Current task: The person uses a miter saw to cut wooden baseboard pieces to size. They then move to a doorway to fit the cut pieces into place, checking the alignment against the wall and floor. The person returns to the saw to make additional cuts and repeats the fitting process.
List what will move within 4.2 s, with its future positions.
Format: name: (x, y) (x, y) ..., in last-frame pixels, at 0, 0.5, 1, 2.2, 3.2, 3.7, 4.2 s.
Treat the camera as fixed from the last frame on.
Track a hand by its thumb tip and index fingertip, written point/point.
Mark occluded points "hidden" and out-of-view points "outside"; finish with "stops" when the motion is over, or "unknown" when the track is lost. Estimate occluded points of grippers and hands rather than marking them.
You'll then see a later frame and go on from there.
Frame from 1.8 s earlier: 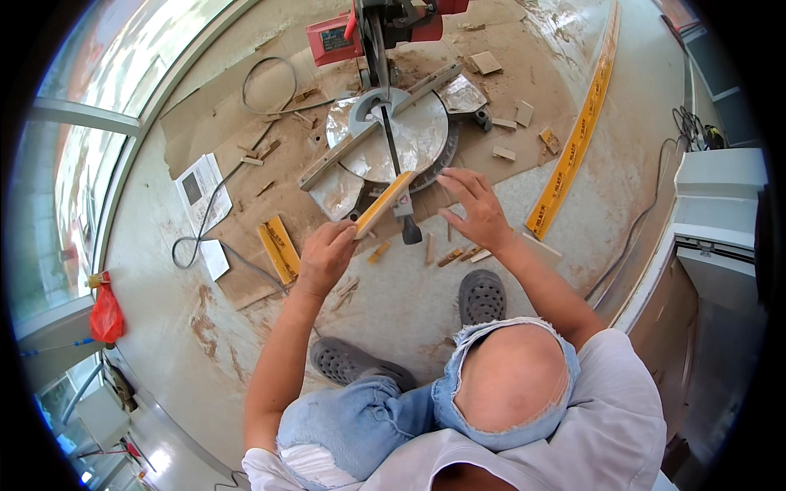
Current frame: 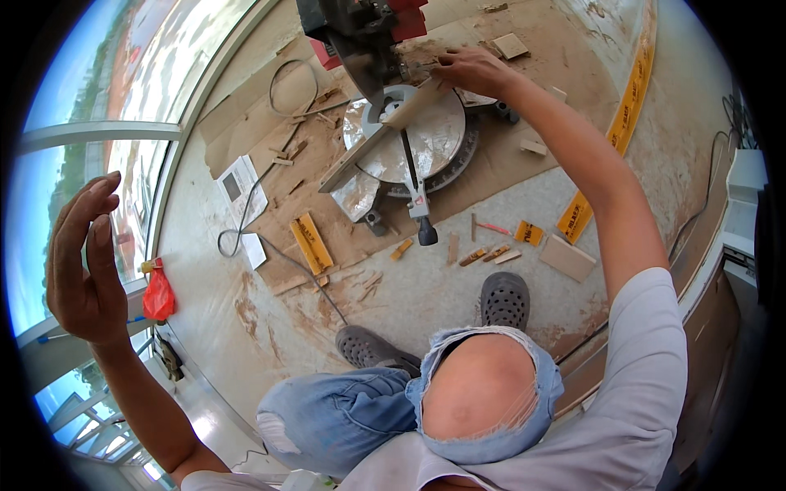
red miter saw: (368, 49) (368, 49) hidden (394, 79) (393, 79) (398, 87) (416, 98)
right hand: (445, 87)/(442, 75) (440, 90)/(442, 72) (440, 91)/(443, 74) (441, 93)/(432, 70) (440, 92)/(431, 68) (441, 75)/(420, 62) (443, 78)/(419, 66)

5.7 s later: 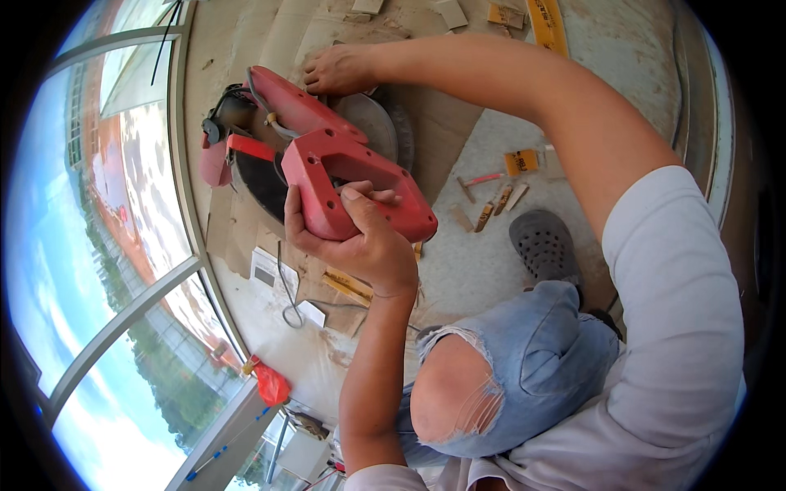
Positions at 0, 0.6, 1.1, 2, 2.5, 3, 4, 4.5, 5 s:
red miter saw: (301, 153) (218, 136) (216, 134) (219, 139) (215, 134) (212, 131) (218, 135) (231, 125) (213, 140)
short beige baseboard piece with yellow backing: hidden (329, 131) (356, 160) (459, 154) (502, 246) (539, 232) (610, 220) (564, 184) (528, 166)
short beige baseboard piece: (553, 163) (553, 163) (553, 163) (553, 163) (553, 163) (553, 163) (576, 167) (566, 125) (535, 111)
left hand: (340, 186)/(294, 184) (139, 74)/(149, 75) (143, 73)/(154, 75) (134, 72)/(149, 75) unknown
right hand: (334, 106)/(318, 90) (340, 108)/(321, 93) (386, 160)/(383, 147) (480, 138)/(483, 139) (488, 199)/(493, 191) (529, 182)/(535, 172) (590, 183)/(598, 169) (563, 138)/(566, 138) (535, 124)/(547, 124)

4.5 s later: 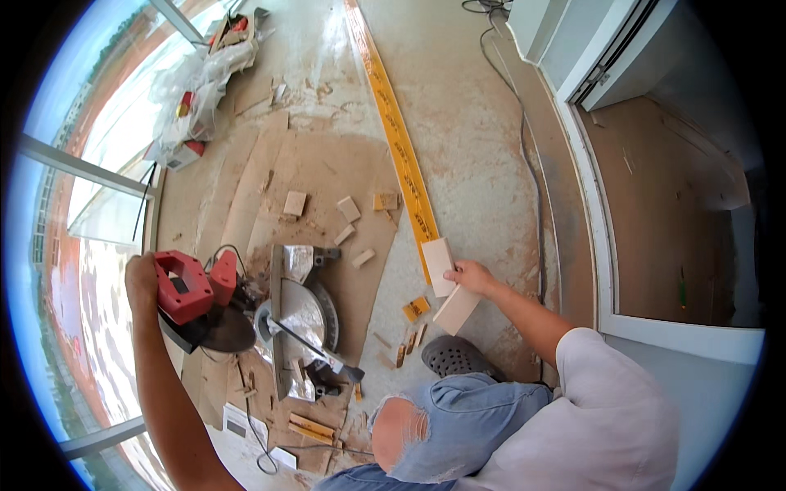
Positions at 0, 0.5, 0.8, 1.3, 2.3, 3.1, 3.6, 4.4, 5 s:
short beige baseboard piece with yellow backing: (457, 308) (426, 306) (434, 311) (424, 280) (572, 488) hidden hidden hidden hidden
short beige baseboard piece: (438, 266) (417, 269) (393, 287) (376, 291) hidden hidden hidden hidden hidden
long baseboard with yellow backing: (393, 123) (393, 123) (393, 123) (393, 123) (393, 123) hidden hidden (737, 152) hidden
left hand: (145, 254)/(149, 268) (130, 270)/(121, 265) outside/(196, 490) outside outside unknown
right hand: (444, 275)/(450, 273) (421, 273)/(433, 268) (416, 277)/(420, 270) (398, 261)/(404, 260) (479, 462)/(452, 402) unknown

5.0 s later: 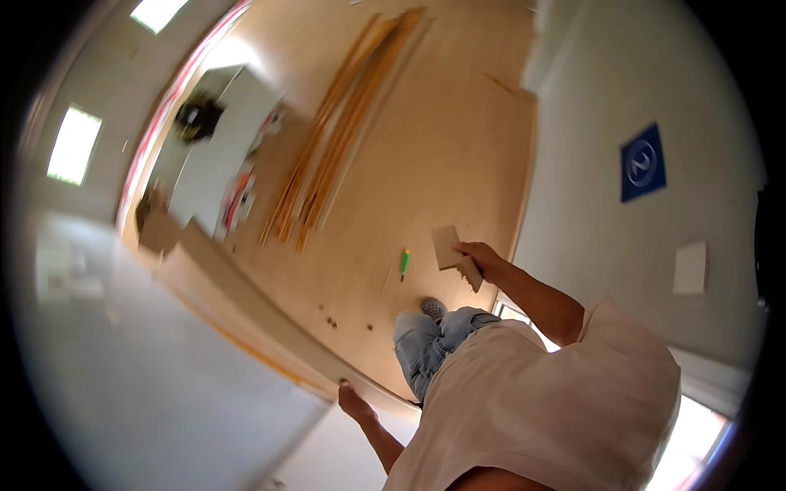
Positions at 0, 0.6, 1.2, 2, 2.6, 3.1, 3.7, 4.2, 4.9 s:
short beige baseboard piece with yellow backing: (470, 273) (469, 213) (467, 218) (468, 67) (467, 56) (498, 28) (494, 52) (491, 67) (497, 62)
short beige baseboard piece: (447, 247) (470, 187) (488, 215) (487, 69) (484, 62) (518, 34) (510, 57) (505, 73) (510, 66)
long baseboard with yellow backing: (289, 338) (245, 167) (315, 37) (408, 6) outside outside outside (502, 31) (515, 29)
left hand: (345, 380)/(353, 376) (250, 193)/(261, 199) (310, 48)/(310, 61) (390, 16)/(378, 26) outside outside (506, 21)/(501, 20) (500, 36)/(499, 35) (518, 55)/(522, 58)
right hand: (458, 242)/(456, 253) (475, 186)/(470, 196) (487, 210)/(486, 222) (485, 64)/(480, 71) (482, 56)/(478, 65) (514, 30)/(513, 36) (506, 71)/(509, 78) (503, 70)/(502, 75) (507, 64)/(508, 69)

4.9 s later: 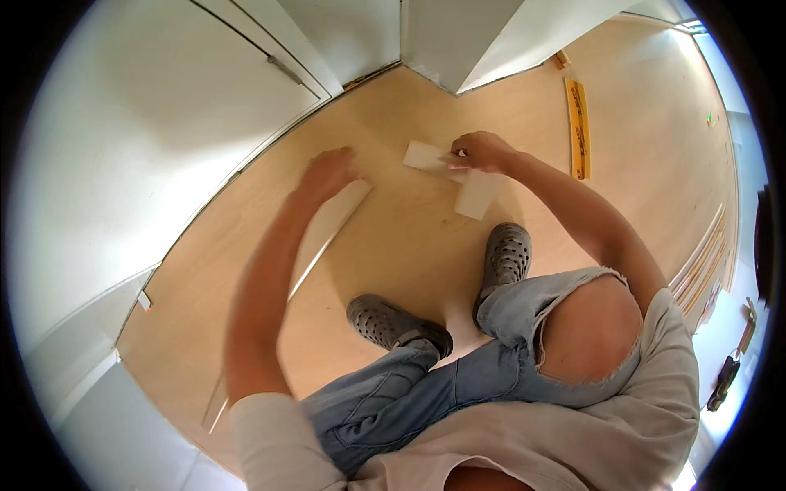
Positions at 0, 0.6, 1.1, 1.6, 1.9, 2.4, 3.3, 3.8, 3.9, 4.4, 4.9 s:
short beige baseboard piece with yellow backing: (476, 193) (511, 196) (506, 200) (506, 200) (508, 201) (509, 201) (499, 193) stops
short beige baseboard piece: (431, 158) (435, 168) (423, 146) (372, 79) stops
left hand: (357, 175)/(349, 159) (413, 170)/(403, 149) (399, 156)/(386, 146) (351, 95)/(338, 92) (356, 91)/(337, 96) (382, 67)/(373, 88) (392, 85)/(386, 95) (358, 97)/(343, 98) (360, 96)/(343, 99) (364, 89)/(347, 98) (360, 89)/(348, 99)
right hand: (450, 164)/(456, 154) (528, 165)/(532, 174) (522, 199)/(532, 182) (522, 202)/(532, 186) (523, 203)/(533, 187) (524, 204)/(534, 187) (523, 192)/(532, 184) (509, 172)/(516, 169) (509, 173)/(516, 171) stops

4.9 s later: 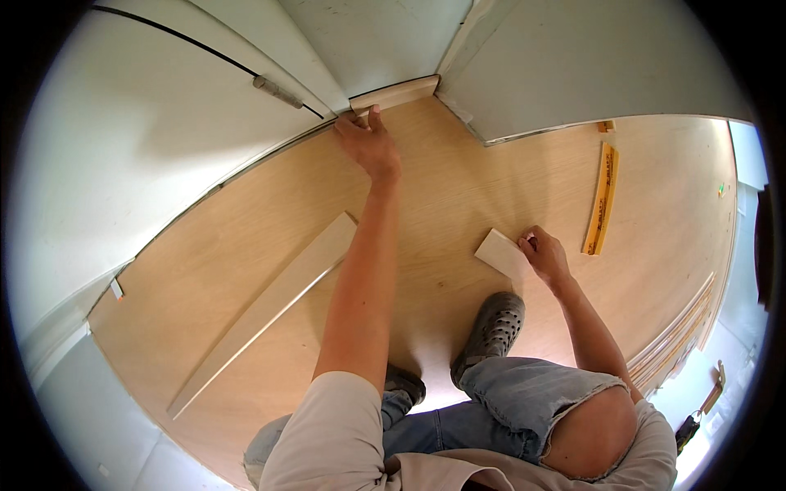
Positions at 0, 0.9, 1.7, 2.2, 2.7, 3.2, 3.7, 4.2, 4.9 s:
short beige baseboard piece with yellow backing: (501, 254) (504, 253) (513, 193) (469, 119) stops
left hand: (377, 108)/(359, 117) (415, 105)/(409, 87) (417, 107)/(416, 94) (462, 118)/(434, 99) stops
right hand: (522, 240)/(527, 238) (513, 266)/(534, 251) (519, 211)/(536, 205) (491, 147)/(503, 149) (488, 147)/(500, 154) (488, 146)/(500, 154) (489, 146)/(500, 153) (491, 151)/(500, 155) (501, 200)/(500, 189)

